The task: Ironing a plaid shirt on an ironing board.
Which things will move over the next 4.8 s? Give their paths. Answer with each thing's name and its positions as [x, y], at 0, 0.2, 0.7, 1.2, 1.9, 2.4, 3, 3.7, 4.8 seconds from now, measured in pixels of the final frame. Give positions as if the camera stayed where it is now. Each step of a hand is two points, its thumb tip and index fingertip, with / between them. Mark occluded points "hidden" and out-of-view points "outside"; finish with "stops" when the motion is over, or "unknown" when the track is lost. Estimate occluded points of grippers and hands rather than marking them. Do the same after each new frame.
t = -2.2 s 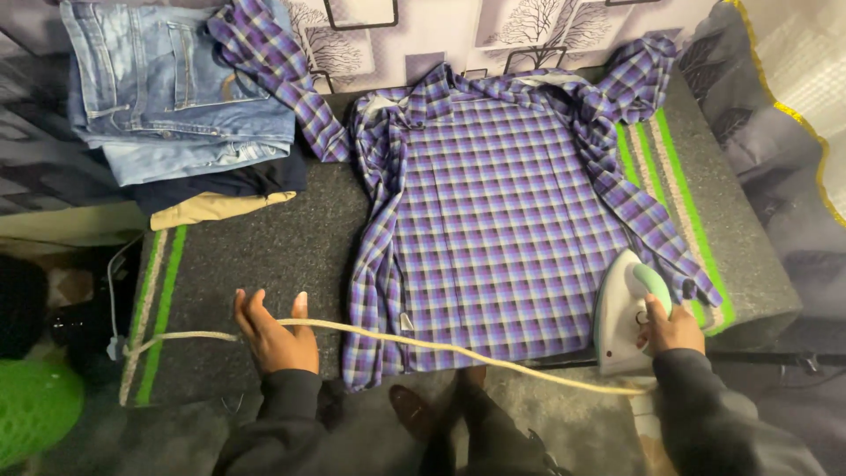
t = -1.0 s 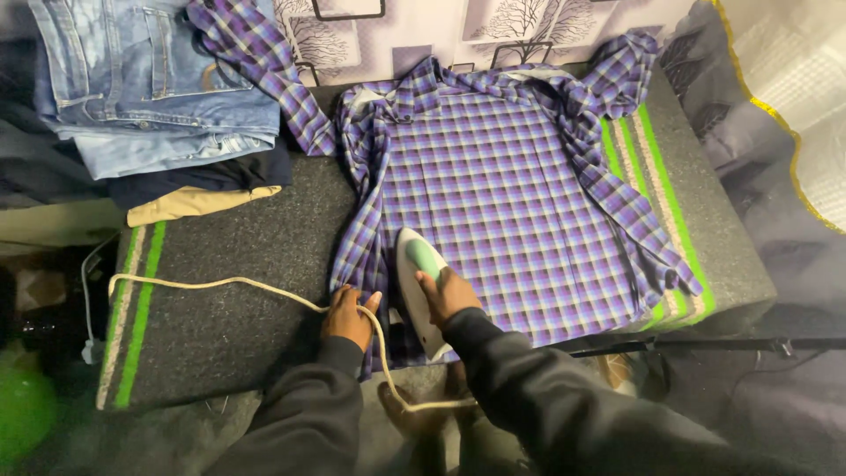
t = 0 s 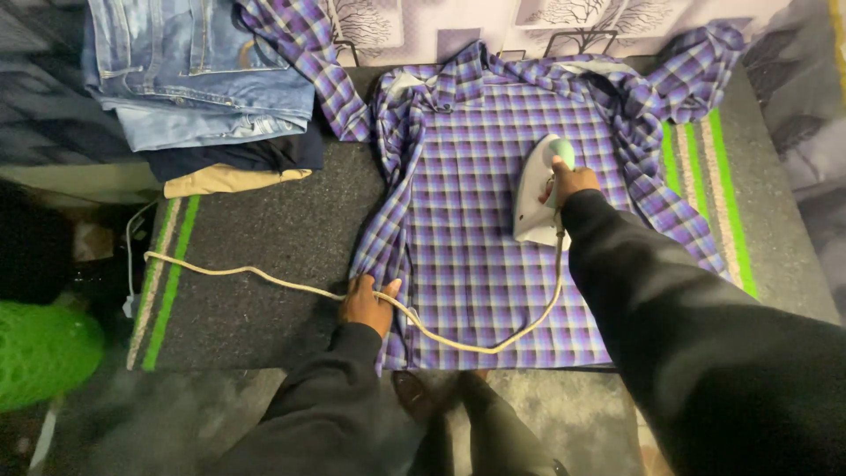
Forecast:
white and mint green iron: [545, 189] [534, 189] [542, 148] [582, 160] [588, 171] [512, 178] [449, 195] [442, 194] [451, 238]
purple plaid shirt: [509, 205] [509, 205] [509, 205] [509, 205] [509, 205] [509, 205] [525, 197] [504, 200] [515, 209]
left hand: [397, 282]/[369, 280] [396, 278]/[370, 278] [393, 270]/[370, 277] [391, 266]/[367, 276] [393, 265]/[369, 276] [389, 261]/[366, 270] [374, 252]/[363, 257] [353, 239]/[348, 246] [378, 278]/[356, 276]
right hand: [551, 161]/[548, 181] [541, 165]/[541, 178] [547, 130]/[552, 146] [592, 135]/[592, 158] [600, 147]/[600, 170] [515, 156]/[520, 177] [443, 179]/[457, 195] [440, 171]/[450, 190] [450, 224]/[462, 243]

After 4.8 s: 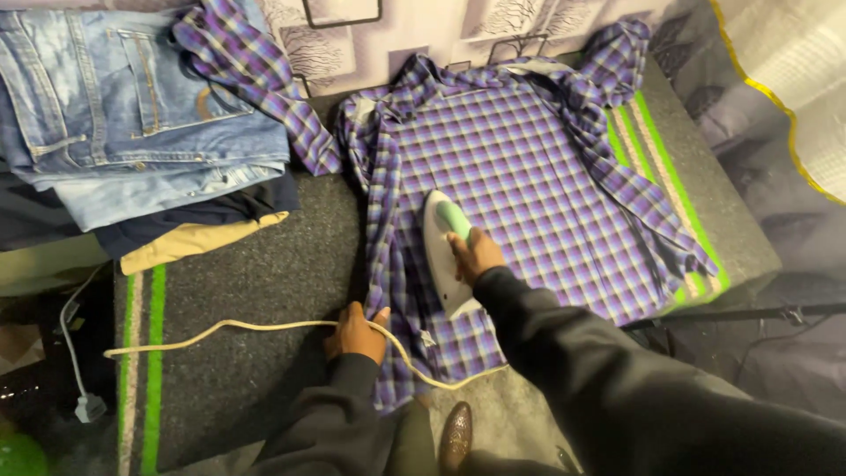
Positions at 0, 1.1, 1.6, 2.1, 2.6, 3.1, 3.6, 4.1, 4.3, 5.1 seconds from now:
white and mint green iron: [451, 251] [531, 333] [586, 229] [612, 344] [541, 318] [512, 327] [514, 313] [542, 291] [561, 290] [603, 303]
purple plaid shirt: [500, 209] [513, 229] [496, 220] [519, 230] [518, 229] [518, 229] [504, 211] [527, 215] [545, 220] [566, 226]
left hand: [387, 309]/[361, 313] [377, 329]/[357, 332] [377, 332]/[358, 336] [367, 322]/[357, 336] [367, 345]/[348, 354] [332, 311]/[326, 299] [405, 280]/[382, 277] [426, 329]/[407, 312] [430, 337]/[413, 327] [545, 301]/[537, 275]
right hand: [448, 238]/[461, 253] [540, 325]/[544, 338] [591, 205]/[593, 224] [629, 332]/[621, 350] [544, 304]/[549, 319] [519, 324]/[527, 333] [520, 312]/[527, 323] [551, 281]/[554, 295] [567, 281]/[574, 294] [609, 289]/[616, 303]

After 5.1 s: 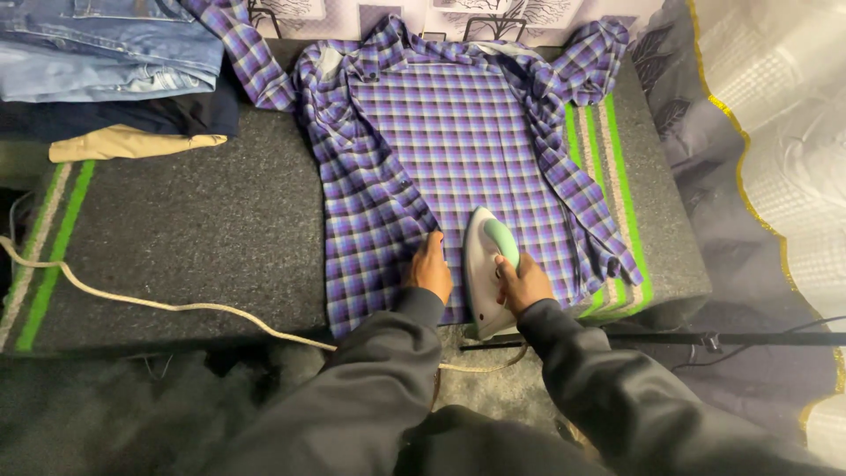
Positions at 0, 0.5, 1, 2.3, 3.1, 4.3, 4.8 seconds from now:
white and mint green iron: [492, 271] [503, 265] [512, 294] [364, 300] [367, 273] [409, 226] [358, 209]
purple plaid shirt: [456, 178] [454, 179] [449, 180] [425, 178] [438, 165] [443, 155] [422, 175]
left hand: [443, 263]/[439, 236] [454, 286]/[461, 253] [458, 329]/[450, 318] [322, 338]/[324, 347] [358, 137]/[367, 123] [393, 99]/[403, 71] [319, 135]/[284, 132]
right hand: [497, 257]/[506, 275] [511, 249]/[517, 266] [520, 282]/[524, 299] [364, 301]/[377, 297] [372, 288]/[386, 281] [405, 229]/[423, 239] [352, 211]/[374, 222]

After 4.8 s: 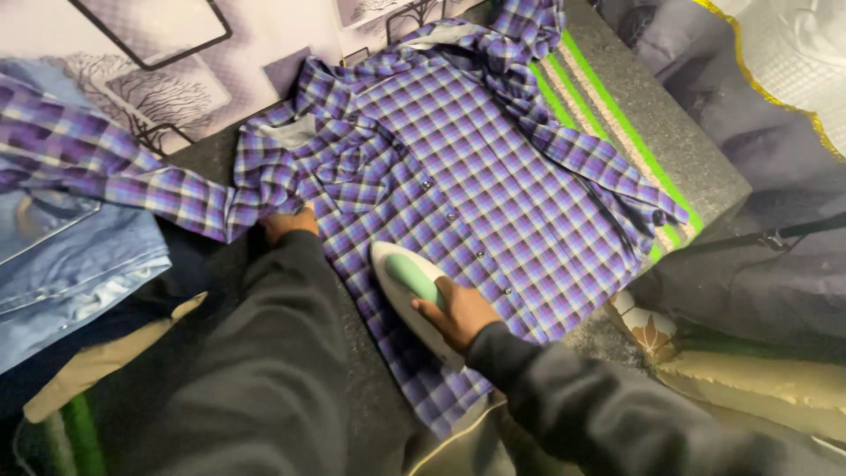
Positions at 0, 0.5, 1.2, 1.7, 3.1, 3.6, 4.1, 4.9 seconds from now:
white and mint green iron: [415, 294] [386, 278] [425, 269] [422, 211] [449, 259] [466, 309] [462, 319] [464, 367]
purple plaid shirt: [443, 205] [441, 200] [448, 192] [448, 192] [458, 195] [460, 197] [452, 198] [452, 198]
left hand: [303, 204]/[267, 221] [295, 198]/[290, 213] [345, 232]/[337, 228] [355, 250]/[340, 223] [332, 235]/[334, 224] [335, 236]/[333, 223] [369, 261]/[331, 219] [337, 272]/[316, 253]
right hand: [415, 303]/[436, 296] [382, 283]/[402, 280] [423, 264]/[442, 275] [418, 196]/[441, 207] [454, 233]/[447, 252] [480, 287]/[464, 303] [470, 301]/[455, 321] [473, 353]/[461, 368]

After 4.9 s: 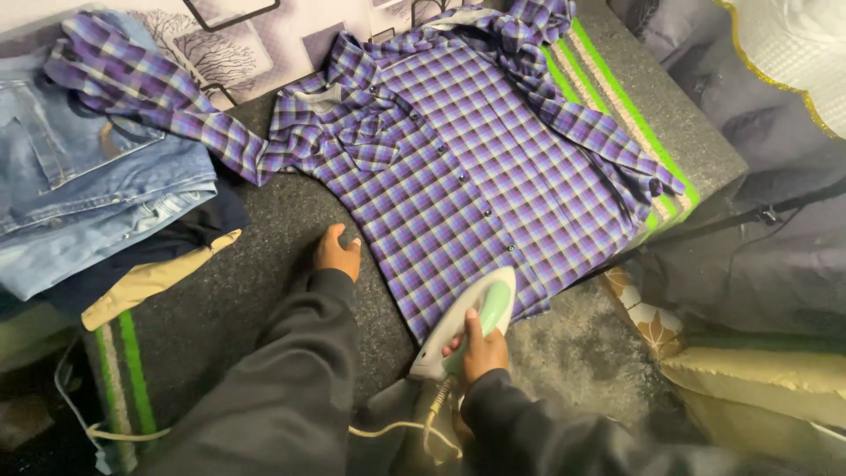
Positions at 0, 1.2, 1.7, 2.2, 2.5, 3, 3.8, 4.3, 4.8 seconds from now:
white and mint green iron: [468, 324] [380, 234] [408, 265] [427, 278] [462, 315] [498, 302] [582, 176] [574, 176] [574, 176]
left hand: [357, 241]/[340, 223] [110, 73]/[74, 59] unknown
right hand: [477, 311]/[465, 326] [378, 227]/[399, 248] [403, 259]/[419, 280] [427, 260]/[436, 281] [457, 296]/[459, 310] [517, 297]/[520, 322] [600, 166]/[603, 188] [548, 259]/[545, 261] [491, 224]/[479, 224]

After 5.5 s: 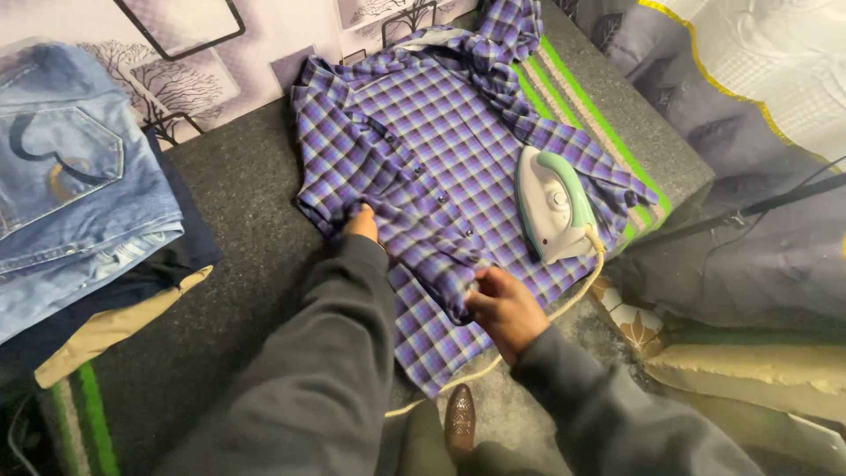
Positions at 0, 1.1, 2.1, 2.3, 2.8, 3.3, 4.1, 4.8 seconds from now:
white and mint green iron: [555, 205] [575, 169] [587, 215] stops
purple plaid shirt: [436, 192] [442, 193] [453, 195] [446, 193] [452, 202] [453, 209] [451, 212] [441, 202]
left hand: [367, 203]/[368, 213] [333, 206]/[346, 221] [363, 227]/[371, 239] [351, 225]/[364, 229] [408, 268]/[395, 268] [421, 272]/[417, 282] [393, 282]/[412, 286] [392, 271]/[387, 273]
right hand: [467, 296]/[462, 281] [598, 194]/[595, 188] [453, 293]/[423, 312] [440, 274]/[425, 282] [441, 295]/[441, 277] [459, 298]/[464, 293] [504, 353]/[511, 343] [529, 350]/[532, 332]

